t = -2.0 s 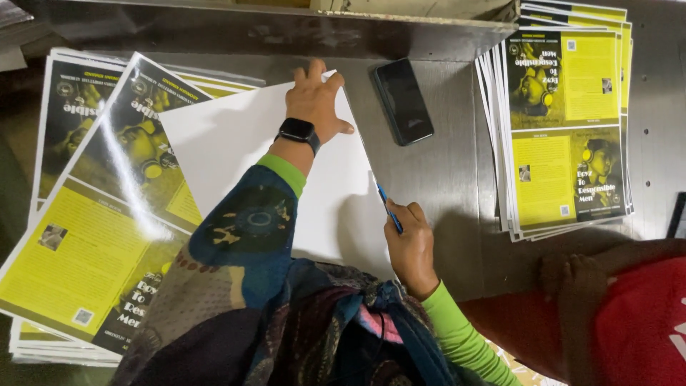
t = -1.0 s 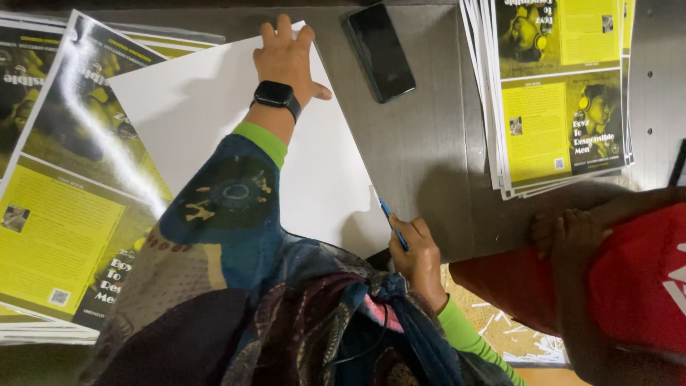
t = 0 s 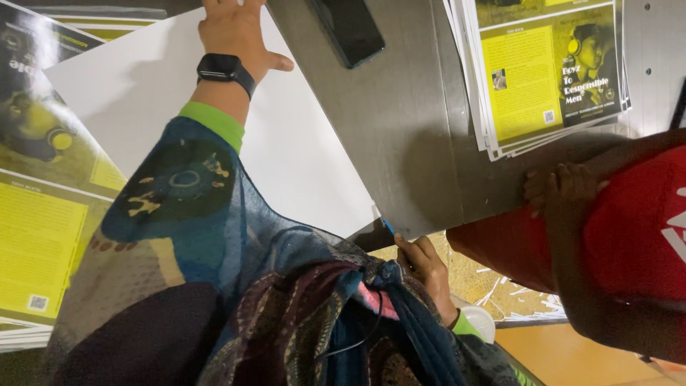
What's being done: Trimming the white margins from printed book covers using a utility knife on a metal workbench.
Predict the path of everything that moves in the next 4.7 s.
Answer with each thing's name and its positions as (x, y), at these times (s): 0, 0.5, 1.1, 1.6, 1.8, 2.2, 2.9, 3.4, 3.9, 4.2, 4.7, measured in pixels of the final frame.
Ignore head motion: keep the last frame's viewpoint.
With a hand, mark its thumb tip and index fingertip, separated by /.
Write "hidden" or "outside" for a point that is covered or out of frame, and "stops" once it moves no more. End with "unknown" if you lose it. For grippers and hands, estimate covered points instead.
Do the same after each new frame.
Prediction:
blue utility knife: (390, 231) (400, 246) (429, 235) (400, 214) (397, 220) (373, 227) (354, 94) (447, 175) (401, 197) (335, 102) (310, 84)
book cover sheet with white back: (209, 129) (212, 131) (240, 167) (250, 170) (255, 191) (238, 197) (238, 219) (239, 209) (255, 231) (253, 239) (231, 227)
left hand: (293, 60)/outside (292, 61)/outside (324, 249)/(342, 231) (265, 290)/(285, 258) (252, 314)/(284, 281) (325, 271)/(331, 258) (317, 305)/(318, 286) (318, 287)/(318, 268) (325, 318)/(328, 285) (323, 347)/(324, 313) (173, 200)/(136, 140)
right hand: (399, 253)/(396, 235) (409, 274)/(408, 255) (417, 252)/(418, 245) (392, 238)/(395, 222) (384, 244)/(383, 230) (359, 253)/(361, 242) (337, 119)/(337, 121) (432, 206)/(430, 200) (386, 221)/(390, 211) (308, 137)/(330, 130) (279, 104)/(293, 95)

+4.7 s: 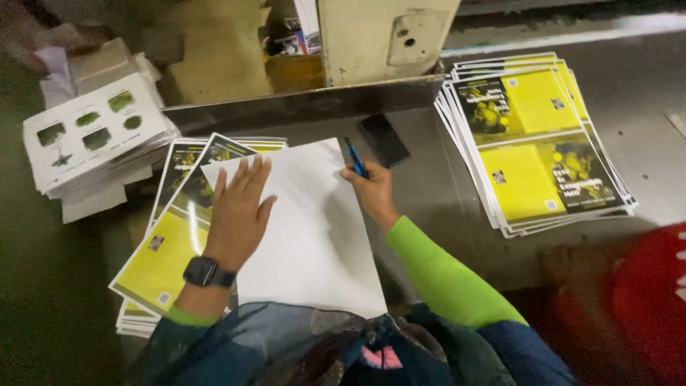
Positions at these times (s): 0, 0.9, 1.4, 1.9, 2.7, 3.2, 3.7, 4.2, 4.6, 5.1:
blue utility knife: (357, 162) (379, 169) (392, 223) (482, 315) (414, 266) (403, 254) (400, 253) (409, 265) (420, 277) (428, 286)
book cover sheet with white back: (300, 234) (287, 206) (253, 214) (250, 219) (300, 235) (294, 230) stops
left hand: (279, 201)/(274, 166) (279, 125)/(274, 125) (216, 127)/(214, 128) (192, 144)/(189, 153) (312, 200)/(312, 182) (369, 283)/(376, 243) stops
right hand: (339, 171)/(347, 168) (359, 187)/(365, 181) (378, 237)/(380, 233) (476, 332)/(474, 329) (417, 278)/(416, 264) (405, 260)/(403, 249) (404, 260)/(400, 251) (412, 275)/(409, 265) (424, 285)/(420, 275) (439, 301)/(432, 292)

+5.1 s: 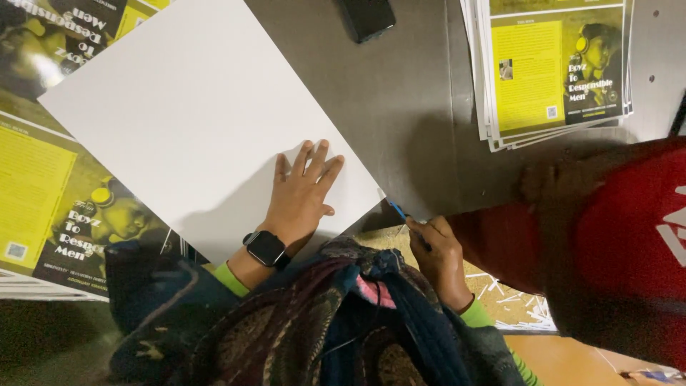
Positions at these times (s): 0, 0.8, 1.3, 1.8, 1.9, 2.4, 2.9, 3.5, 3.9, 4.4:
blue utility knife: (403, 214) (389, 197) (378, 183) (389, 199) (391, 201) (392, 200) (399, 211) (407, 221) (411, 227) (422, 204)
left hand: (329, 210)/(341, 161) (347, 212)/(362, 194) (345, 212)/(363, 192) (346, 211)/(361, 194) (345, 211)/(361, 192) (346, 220)/(362, 192) (350, 235)/(366, 190) (354, 234)/(370, 190) (351, 238)/(369, 191) (336, 230)/(353, 207)
right hand: (413, 232)/(408, 223) (390, 205)/(390, 195) (381, 193)/(378, 182) (394, 209)/(389, 198) (396, 210)/(392, 199) (397, 209)/(392, 198) (402, 219)/(398, 209) (414, 235)/(410, 226) (419, 243)/(416, 235) (416, 225)/(414, 214)

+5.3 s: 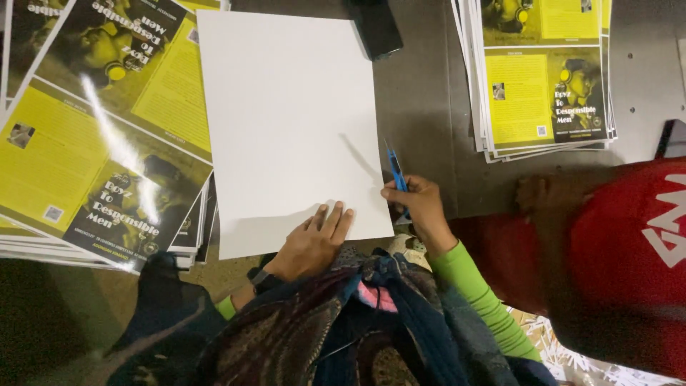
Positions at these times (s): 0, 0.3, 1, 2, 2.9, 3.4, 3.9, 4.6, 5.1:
blue utility knife: (398, 176) (421, 181) (410, 154) (480, 250) (472, 228) (487, 249) (492, 225) (475, 184) (483, 174)
book cover sheet with white back: (294, 134) (296, 132) (292, 129) (295, 140) hidden hidden outside (138, 57) (156, 55)
left hand: (339, 237)/(350, 211) (336, 237)/(350, 213) (335, 235)/(346, 212) (313, 225)/(333, 194) unknown
right hand: (381, 193)/(387, 186) (400, 197)/(407, 189) (390, 172)/(399, 163) (474, 253)/(474, 238) (467, 224)/(471, 205) (465, 267)/(479, 260) (472, 222)/(477, 208) (497, 171)/(455, 159) (446, 170)/(452, 175)

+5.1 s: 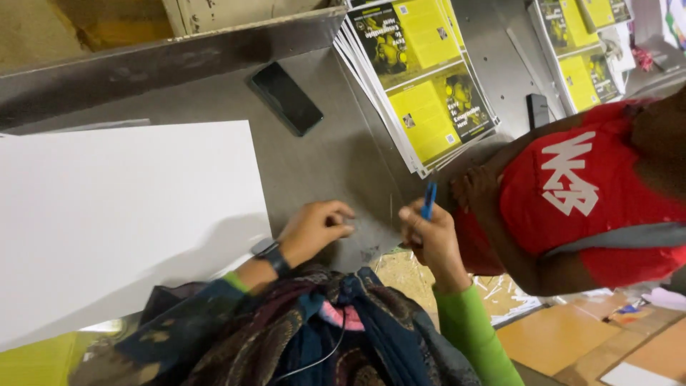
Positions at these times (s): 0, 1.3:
blue utility knife: (429, 202) (447, 241)
book cover sheet with white back: (123, 220) (169, 208)
left hand: (351, 232)/(353, 217) (202, 165)/(196, 141)
right hand: (401, 208)/(407, 209) (462, 254)/(443, 221)

